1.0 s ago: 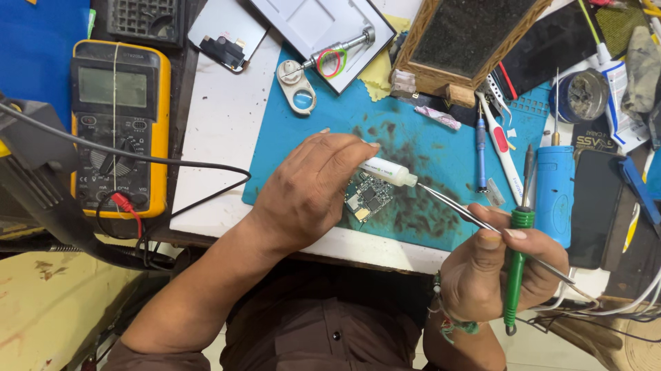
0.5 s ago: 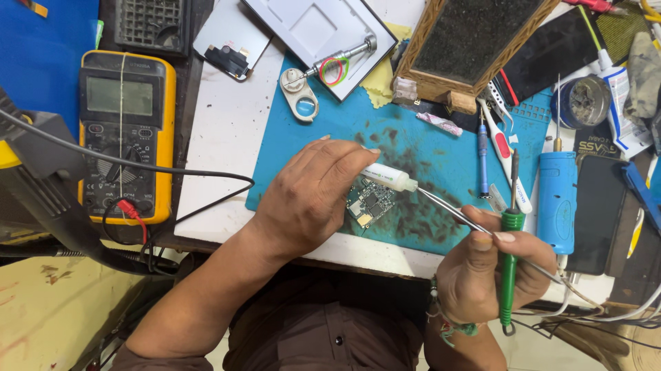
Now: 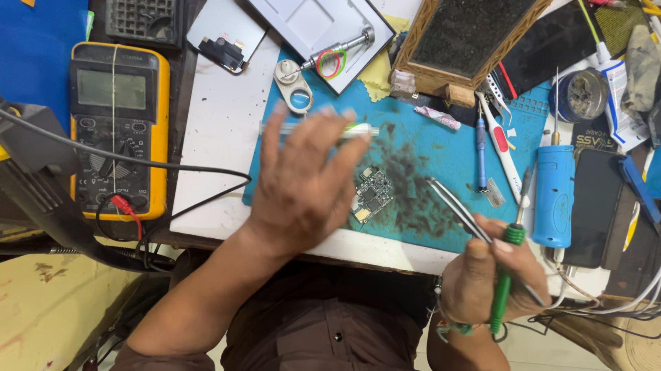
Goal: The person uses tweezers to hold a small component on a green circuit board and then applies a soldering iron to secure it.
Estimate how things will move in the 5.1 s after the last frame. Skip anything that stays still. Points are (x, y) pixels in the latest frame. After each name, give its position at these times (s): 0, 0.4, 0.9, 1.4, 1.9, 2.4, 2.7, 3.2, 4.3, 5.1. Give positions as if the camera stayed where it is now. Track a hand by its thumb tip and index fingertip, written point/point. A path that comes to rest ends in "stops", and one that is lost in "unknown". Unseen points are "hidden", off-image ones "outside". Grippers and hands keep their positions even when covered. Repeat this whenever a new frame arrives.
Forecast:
white flux syringe with green stripe: (346, 131) (326, 131) stops
silver metal tweezers: (480, 236) (408, 243) (353, 240) (363, 249) (362, 250) (357, 251) (353, 249) (352, 247) (352, 248) (336, 241)
green soldering iron: (508, 260) (448, 275) (464, 271) (433, 274) (426, 270) (427, 270) (427, 270) (426, 271) (429, 271) (449, 268)
left hand: (342, 167)/(359, 136) (394, 246)/(406, 224) (369, 231)/(368, 215) (377, 234)/(374, 218) (378, 235)/(373, 220) (379, 234)/(371, 220) (371, 234)/(367, 222) (372, 231)/(365, 221) (371, 231)/(365, 221) (363, 230)/(359, 220)
right hand: (479, 243)/(497, 246) (409, 260)/(427, 260) (461, 275)/(469, 249) (414, 253)/(427, 249) (409, 251)/(421, 248) (410, 251)/(421, 248) (409, 253)/(421, 248) (408, 252)/(420, 249) (411, 254)/(422, 247) (426, 244)/(437, 239)

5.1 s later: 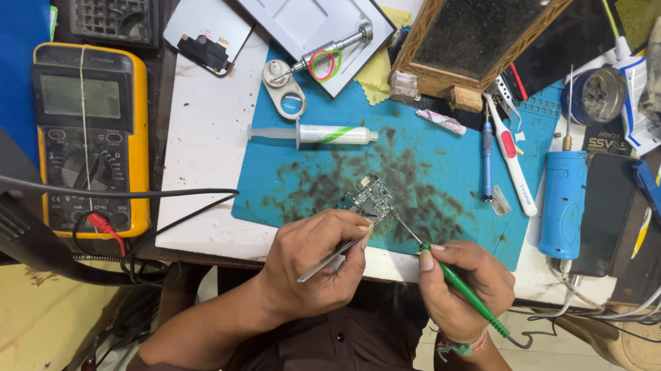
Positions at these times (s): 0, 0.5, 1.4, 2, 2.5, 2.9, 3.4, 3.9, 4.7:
green soldering iron: (452, 278) (448, 275) (449, 278) (443, 280) stops

